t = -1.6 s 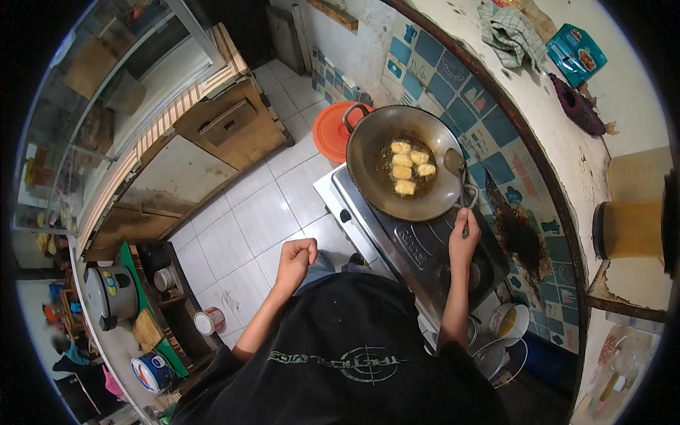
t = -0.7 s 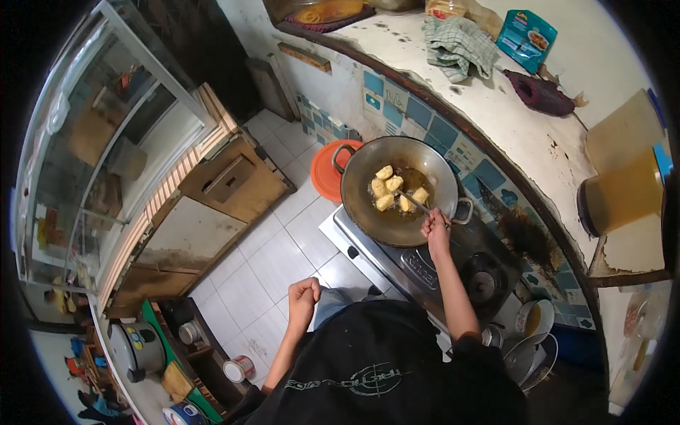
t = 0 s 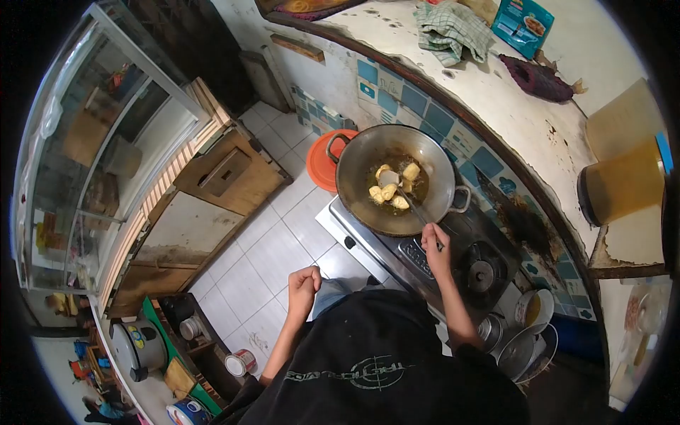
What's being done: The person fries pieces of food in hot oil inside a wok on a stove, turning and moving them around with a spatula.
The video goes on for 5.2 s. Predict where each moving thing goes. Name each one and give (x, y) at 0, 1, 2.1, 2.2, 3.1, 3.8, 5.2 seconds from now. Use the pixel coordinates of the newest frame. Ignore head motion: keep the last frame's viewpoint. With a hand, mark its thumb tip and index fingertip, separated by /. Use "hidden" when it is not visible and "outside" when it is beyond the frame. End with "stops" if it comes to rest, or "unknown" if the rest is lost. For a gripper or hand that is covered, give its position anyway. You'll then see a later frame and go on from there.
metal spatula: (410, 204) (444, 198) (425, 205) (425, 206) (422, 203) (410, 203) (399, 213)
golden fried food piece: (411, 171) (404, 184) (390, 172) (392, 171) (399, 168) stops
golden fried food piece: (382, 171) (392, 169) (378, 167) (379, 168) (382, 167) (387, 165) (366, 156)
golden fried food piece: (376, 194) (386, 183) (381, 187) (382, 187) (380, 184) (379, 182) (363, 169)
golden fried food piece: (388, 191) (381, 198) (382, 203) (382, 203) (382, 200) (382, 200) (361, 189)
golden fried food piece: (399, 202) (399, 204) (401, 203) (401, 202) (402, 203) (402, 203) (379, 184)
golden fried food piece: (407, 185) (419, 190) (400, 183) (400, 182) (390, 185) hidden (397, 178)
left hand: (313, 282)/(316, 289) (314, 282)/(317, 289) (310, 283)/(313, 290) (310, 284)/(313, 291) (310, 284)/(311, 291) (312, 281)/(313, 288) (311, 223)/(312, 250)
right hand: (429, 224)/(425, 238) (449, 221)/(450, 220) (442, 212)/(436, 221) (442, 213)/(436, 222) (439, 219)/(432, 232) (422, 227)/(420, 229) (422, 229)/(412, 237)

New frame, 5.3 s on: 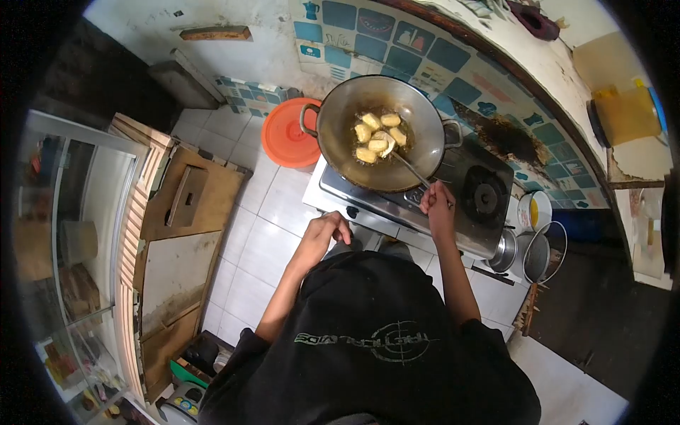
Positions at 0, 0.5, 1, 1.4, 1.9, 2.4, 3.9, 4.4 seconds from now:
metal spatula: (410, 167) (415, 181) (402, 180) (407, 165) (395, 166) (402, 172) (397, 155) (434, 142)
golden fried food piece: (371, 121) (392, 113) stops
golden fried food piece: (363, 133) (371, 124) (371, 124) (371, 124) (367, 121) (374, 115) (350, 108) (354, 107)
golden fried food piece: (365, 155) (367, 151) (368, 145) (368, 145) (357, 148) (367, 141) (354, 138) (363, 140)
golden fried food piece: (377, 145) (380, 163) (382, 156) (385, 149) (388, 141) hidden (372, 146) (378, 145)
golden fried food piece: (397, 136) (404, 141) (401, 145) (410, 143) (405, 140) (405, 140) (392, 131) (392, 112)
left hand: (335, 212)/(346, 239) (342, 209)/(352, 236) (348, 215)/(355, 242) (351, 208)/(357, 237) (379, 231)/(368, 237) (380, 208)/(371, 225) (342, 213)/(347, 218) (345, 207)/(351, 215)
right hand: (440, 181)/(433, 194) (437, 213)/(433, 213) (418, 211)/(419, 214) (423, 182)/(415, 193) (425, 185)/(418, 200) (429, 202)/(423, 218) (425, 179)/(418, 195) (445, 171)/(440, 172)

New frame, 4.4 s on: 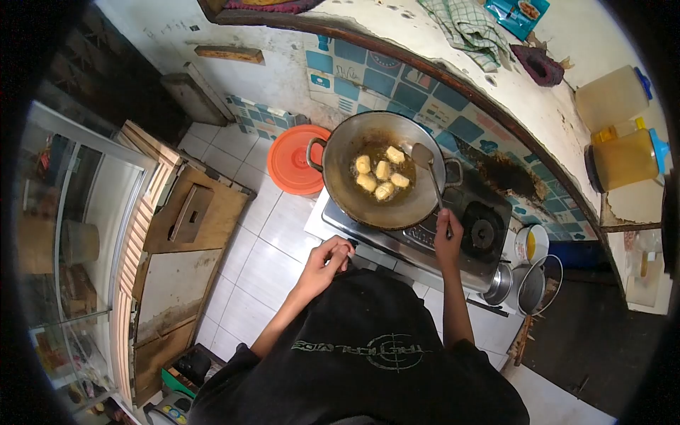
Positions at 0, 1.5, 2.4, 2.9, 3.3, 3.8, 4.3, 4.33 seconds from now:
metal spatula: (435, 184) (395, 200) (423, 188) (419, 188) (403, 194) (402, 192) (410, 191) (415, 190)
golden fried food piece: (395, 155) (387, 164) (395, 160) (392, 157) (378, 153) (375, 155) hidden hidden
golden fried food piece: (382, 170) (373, 157) (374, 157) (374, 157) (363, 153) (367, 157) (382, 156) (382, 156)
golden fried food piece: (362, 165) (362, 165) (362, 165) (362, 165) (361, 179) (367, 183) (362, 174) (362, 174)
golden fried food piece: (367, 183) (367, 183) (367, 183) (367, 183) (380, 198) (378, 193) (375, 185) (375, 185)
golden fried food piece: (399, 181) (399, 181) (399, 181) (382, 171) (369, 170) (369, 173) (380, 175) (381, 174)
right hand: (443, 213)/(439, 212) (411, 232)/(410, 242) (435, 220)/(432, 220) (440, 202)/(431, 213) (424, 204)/(419, 215) (426, 211)/(417, 225) (431, 217)/(424, 228) (433, 216)/(427, 225)

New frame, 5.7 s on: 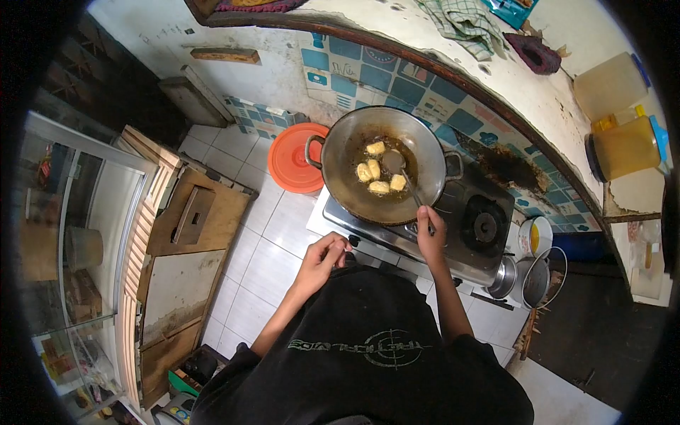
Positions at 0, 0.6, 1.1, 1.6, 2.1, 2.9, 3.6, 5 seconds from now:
metal spatula: (410, 187) (392, 216) (404, 202) (394, 204) (393, 191) (391, 191) (441, 186) (436, 188)
golden fried food piece: (363, 172) (362, 170) (369, 165) (369, 165) (374, 159) (381, 158) (368, 155) (368, 155)
golden fried food piece: (378, 187) (378, 187) (378, 187) (361, 180) (360, 162) (361, 166) stops
golden fried food piece: (397, 183) (391, 174) (407, 170) (404, 178) stops
golden fried food piece: (374, 168) (372, 164) (380, 170) (388, 176) (387, 174) (385, 182) (378, 173) (378, 173)
right hand: (421, 207)/(418, 217) (401, 241)/(403, 244) (412, 218)/(404, 225) (419, 207)/(403, 212) (416, 205)/(404, 200) (412, 210)/(402, 203) (445, 214)/(442, 204) (451, 193)/(445, 197)

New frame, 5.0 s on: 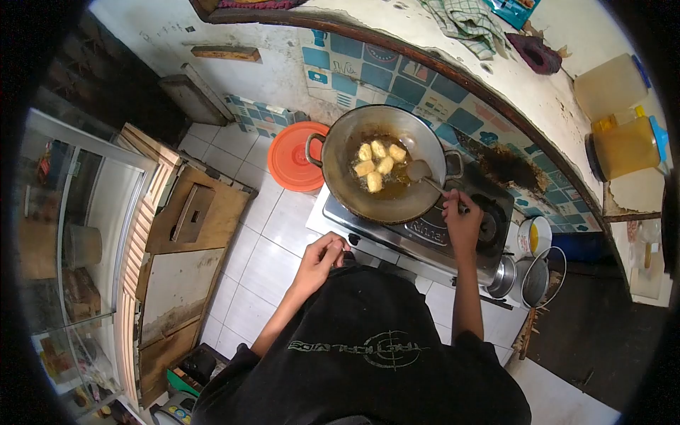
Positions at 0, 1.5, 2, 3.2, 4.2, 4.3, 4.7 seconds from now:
metal spatula: (437, 187) (423, 181) (424, 184) (421, 187) (420, 189) (426, 182) (422, 189)
right hand: (451, 192)/(446, 196) (441, 179)/(435, 185) (442, 181)/(434, 186) (439, 182)/(432, 186) (438, 183)/(432, 188) (443, 181)/(437, 186) (435, 182)/(432, 186)

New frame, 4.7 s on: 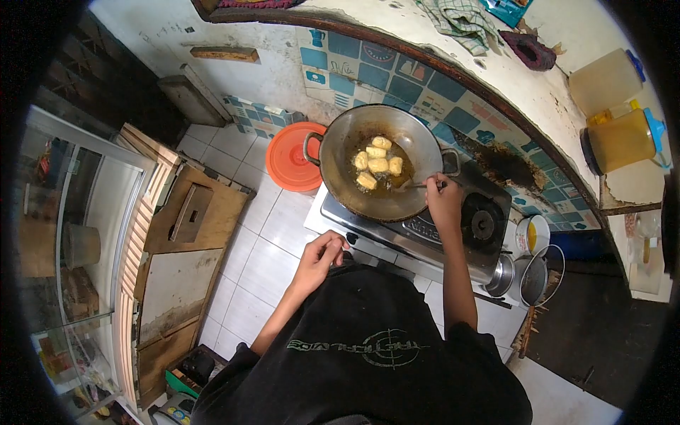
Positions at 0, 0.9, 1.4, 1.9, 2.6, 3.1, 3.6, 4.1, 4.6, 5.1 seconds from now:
metal spatula: (419, 186) (428, 180) (426, 183) (418, 191) (421, 190) (419, 188) (420, 186) (422, 179) (424, 176) (423, 172)
golden fried food piece: (395, 166) (395, 166) (395, 166) (395, 166) (395, 166) (395, 166) (395, 166) (397, 162) (393, 154) (388, 150)
golden fried food piece: (378, 165) (378, 165) (378, 165) (378, 165) (378, 165) (378, 165) (378, 165) (378, 165) (378, 165) (382, 188)

